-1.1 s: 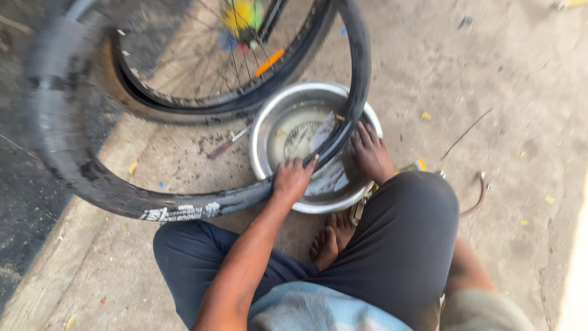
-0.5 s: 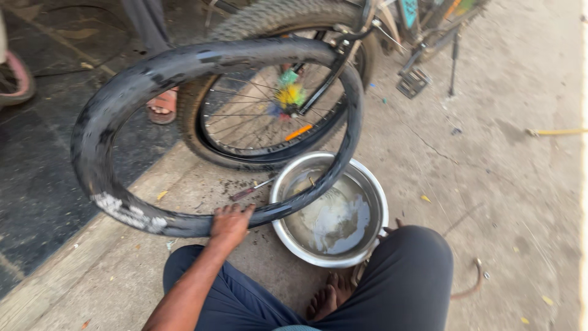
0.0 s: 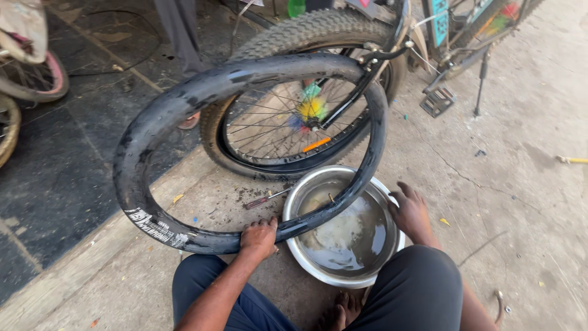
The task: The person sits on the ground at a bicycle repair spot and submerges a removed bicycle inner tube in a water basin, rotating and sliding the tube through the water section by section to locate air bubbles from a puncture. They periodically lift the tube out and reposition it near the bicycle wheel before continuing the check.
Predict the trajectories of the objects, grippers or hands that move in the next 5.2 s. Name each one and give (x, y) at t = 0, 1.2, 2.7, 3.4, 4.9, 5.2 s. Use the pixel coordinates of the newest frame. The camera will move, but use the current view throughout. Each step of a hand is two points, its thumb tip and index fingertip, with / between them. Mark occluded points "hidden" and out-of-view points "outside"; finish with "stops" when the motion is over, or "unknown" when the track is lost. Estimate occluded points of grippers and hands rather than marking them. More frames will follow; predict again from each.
black bicycle inner tube: (221, 243) (316, 219) (280, 185) (282, 204) (267, 224) (266, 220)
left hand: (276, 249)/(271, 217) (282, 249)/(273, 226) (234, 160)/(237, 133) (249, 186)/(258, 163) (315, 228)/(318, 219) (316, 228)/(321, 219)
right hand: (389, 204)/(390, 194) (388, 215)/(381, 209) (396, 169)/(408, 173) (362, 234)/(371, 215) (365, 236)/(380, 227) (364, 239)/(379, 224)

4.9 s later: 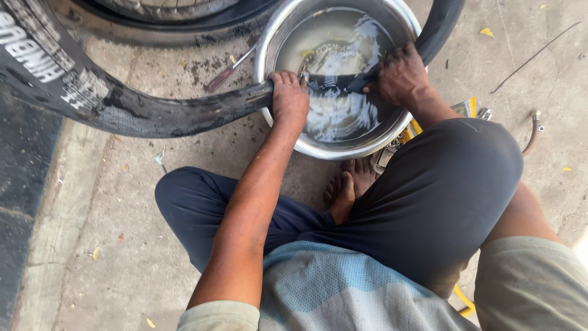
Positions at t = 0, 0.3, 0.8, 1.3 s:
black bicycle inner tube: (239, 103) (234, 99) (222, 115) (206, 144)
left hand: (301, 92)/(302, 77) (300, 93)/(305, 77) (295, 131)/(307, 105) (280, 155)/(285, 132)
right hand: (366, 85)/(386, 66) (365, 91)/(384, 64) (408, 134)/(415, 117) (468, 170)/(485, 164)

